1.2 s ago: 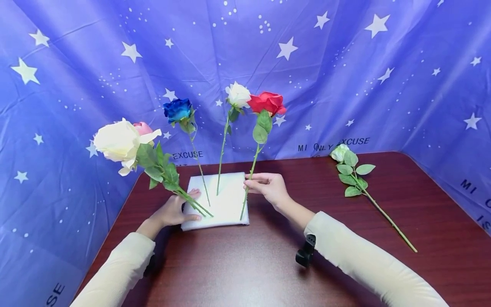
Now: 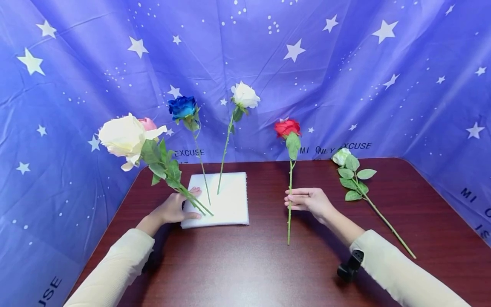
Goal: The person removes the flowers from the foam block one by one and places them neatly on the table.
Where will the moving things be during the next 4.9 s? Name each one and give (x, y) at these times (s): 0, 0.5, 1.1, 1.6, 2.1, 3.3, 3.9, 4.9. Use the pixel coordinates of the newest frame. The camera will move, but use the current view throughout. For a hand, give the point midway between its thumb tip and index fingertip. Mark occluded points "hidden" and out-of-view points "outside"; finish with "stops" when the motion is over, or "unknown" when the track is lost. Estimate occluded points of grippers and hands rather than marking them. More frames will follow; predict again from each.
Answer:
red rose: (292, 177) (311, 181) (335, 189) (345, 198) (350, 195) stops
right hand: (292, 196) (312, 199) (341, 206) (349, 215) (355, 212) (362, 209) (365, 206) (338, 186)

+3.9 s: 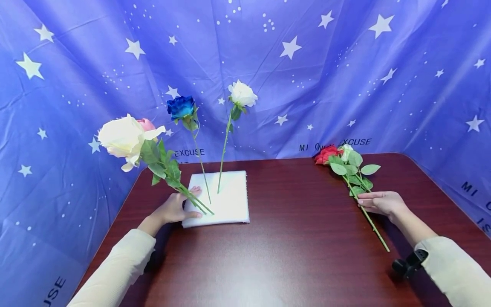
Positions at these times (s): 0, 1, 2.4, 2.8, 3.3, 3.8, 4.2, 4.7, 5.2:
large cream-white rose: (165, 171) (165, 171) (165, 171) (165, 171) (165, 171) (165, 171) (167, 168) (216, 154) (221, 152)
right hand: (365, 202) (337, 183) (232, 183) (215, 185) (203, 191) (196, 201) (197, 196) (213, 188) (217, 186)

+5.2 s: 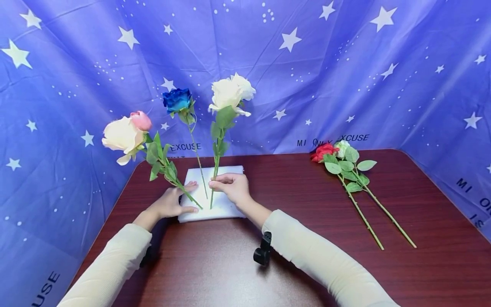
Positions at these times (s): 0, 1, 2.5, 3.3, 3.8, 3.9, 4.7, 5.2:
large cream-white rose: (219, 148) (217, 152) (224, 150) (228, 151) stops
right hand: (214, 182) (214, 179) (218, 177) (221, 175) (222, 173) (222, 173) (219, 180) (223, 176)

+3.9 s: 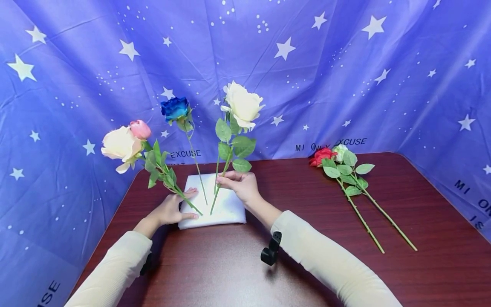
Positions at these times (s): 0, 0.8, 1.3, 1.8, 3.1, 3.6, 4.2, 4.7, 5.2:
large cream-white rose: (229, 156) (226, 158) (229, 157) (246, 157) (282, 174) (299, 174) (318, 178) (322, 183) (326, 193)
right hand: (221, 179) (218, 185) (222, 181) (245, 180) (286, 200) (302, 200) (323, 198) (328, 200) (333, 209)

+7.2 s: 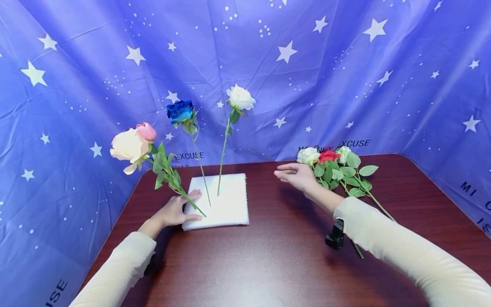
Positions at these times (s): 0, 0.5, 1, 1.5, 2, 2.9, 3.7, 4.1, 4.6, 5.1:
peach rose: (165, 174) (165, 174) (165, 174) (165, 174) (170, 184) (221, 167) (217, 169) (220, 169) (226, 171) (234, 173)
right hand: (281, 171) (243, 172) (218, 181) (201, 195) (190, 201) (213, 194) (210, 191) (213, 190) (218, 191) (224, 190)

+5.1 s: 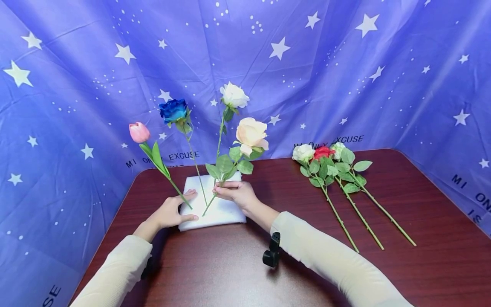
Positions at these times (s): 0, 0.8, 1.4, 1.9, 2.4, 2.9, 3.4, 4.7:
peach rose: (229, 171) (232, 173) (233, 173) (242, 169) (252, 171) (265, 177) (278, 178) (300, 181)
right hand: (219, 189) (224, 189) (225, 188) (237, 179) (252, 184) (267, 188) (279, 190) (304, 194)

